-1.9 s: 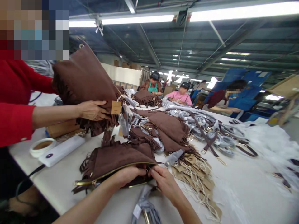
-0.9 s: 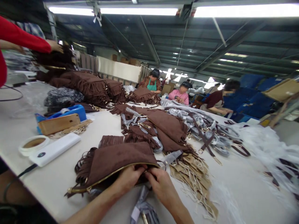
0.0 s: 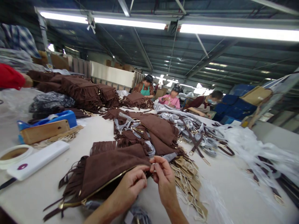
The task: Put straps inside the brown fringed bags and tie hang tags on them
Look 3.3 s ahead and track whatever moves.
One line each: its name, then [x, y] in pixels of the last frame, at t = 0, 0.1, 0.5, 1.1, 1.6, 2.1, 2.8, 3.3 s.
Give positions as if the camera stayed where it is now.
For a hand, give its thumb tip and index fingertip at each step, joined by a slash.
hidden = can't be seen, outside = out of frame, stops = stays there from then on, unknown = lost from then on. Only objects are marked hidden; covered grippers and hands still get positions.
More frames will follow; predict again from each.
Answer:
left hand: [146, 182]/[144, 188] [148, 183]/[145, 189] [145, 174]/[143, 180] [143, 171]/[143, 175] [142, 171]/[141, 173] [137, 168]/[137, 175] [138, 169]/[137, 177] [137, 171]/[136, 178]
right hand: [154, 163]/[152, 160] [155, 163]/[152, 160] [155, 164]/[150, 162] [151, 167]/[148, 168] [147, 169]/[143, 171] [142, 170]/[138, 173] [142, 170]/[138, 173] [141, 172]/[137, 177]

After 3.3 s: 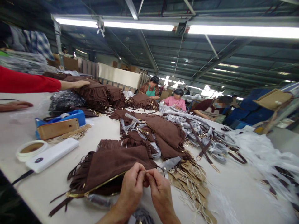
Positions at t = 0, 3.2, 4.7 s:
brown fringed bag: [116, 166] hidden [98, 166]
right hand: [148, 174]/[143, 179] [190, 168]/[187, 170] [204, 166]/[206, 179]

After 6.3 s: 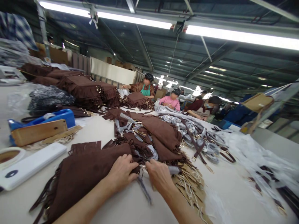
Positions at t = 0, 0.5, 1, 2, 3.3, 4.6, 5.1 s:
brown fringed bag: [89, 175] [96, 169] [98, 171] [95, 168] [98, 167] [93, 170] [97, 173]
kraft hang tag with string: [153, 185] hidden hidden outside outside outside outside
left hand: [137, 175]/[138, 170] [138, 178]/[142, 185] [138, 190]/[142, 197] [138, 198]/[139, 197] [133, 199]/[134, 199] [136, 193]/[137, 197] [137, 196]/[137, 201]
right hand: [149, 168]/[147, 171] [148, 199]/[145, 208] [151, 206]/[152, 219] [150, 198]/[150, 201] [141, 191]/[144, 195] [139, 193]/[146, 192] [141, 195]/[147, 192]

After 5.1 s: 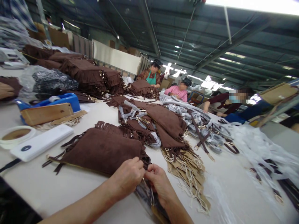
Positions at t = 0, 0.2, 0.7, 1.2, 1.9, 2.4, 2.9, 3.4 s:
kraft hang tag with string: [160, 215] [160, 217] [152, 212] [152, 199] [151, 198] [149, 200] [138, 178] [136, 182]
left hand: [139, 175]/[139, 179] [139, 174]/[141, 178] [139, 159]/[139, 162] [142, 168]/[140, 174] [141, 167]/[140, 171] [142, 168]/[140, 169] [139, 166]/[139, 164] [139, 167]/[139, 164]
right hand: [143, 174]/[149, 172] [143, 173]/[149, 172] [142, 170]/[140, 169] [144, 163]/[143, 168] [144, 163]/[144, 170] [143, 166]/[145, 171] [147, 186]/[145, 169] [144, 177]/[135, 172]

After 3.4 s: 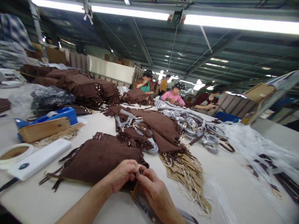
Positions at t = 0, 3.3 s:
brown fringed bag: [100, 162] [89, 126]
left hand: [137, 174]/[137, 172] [102, 141]/[103, 129]
right hand: [144, 184]/[134, 180] [163, 109]/[158, 107]

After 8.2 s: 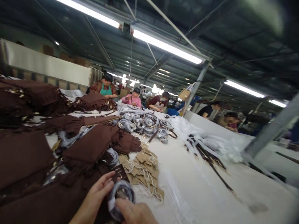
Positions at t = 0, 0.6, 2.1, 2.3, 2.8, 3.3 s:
coiled plastic-wrapped strap: [121, 199] [133, 198] [130, 208] stops
clear plastic loop fastener: hidden hidden [177, 193] [177, 192] [165, 193] [166, 188]
left hand: [116, 182]/[117, 173] [124, 187]/[116, 159] [126, 181]/[123, 174] stops
right hand: outside/[115, 214] [174, 198]/[167, 196] [171, 180]/[173, 186] [174, 181]/[173, 185] [162, 189]/[164, 191] [164, 185]/[166, 187]

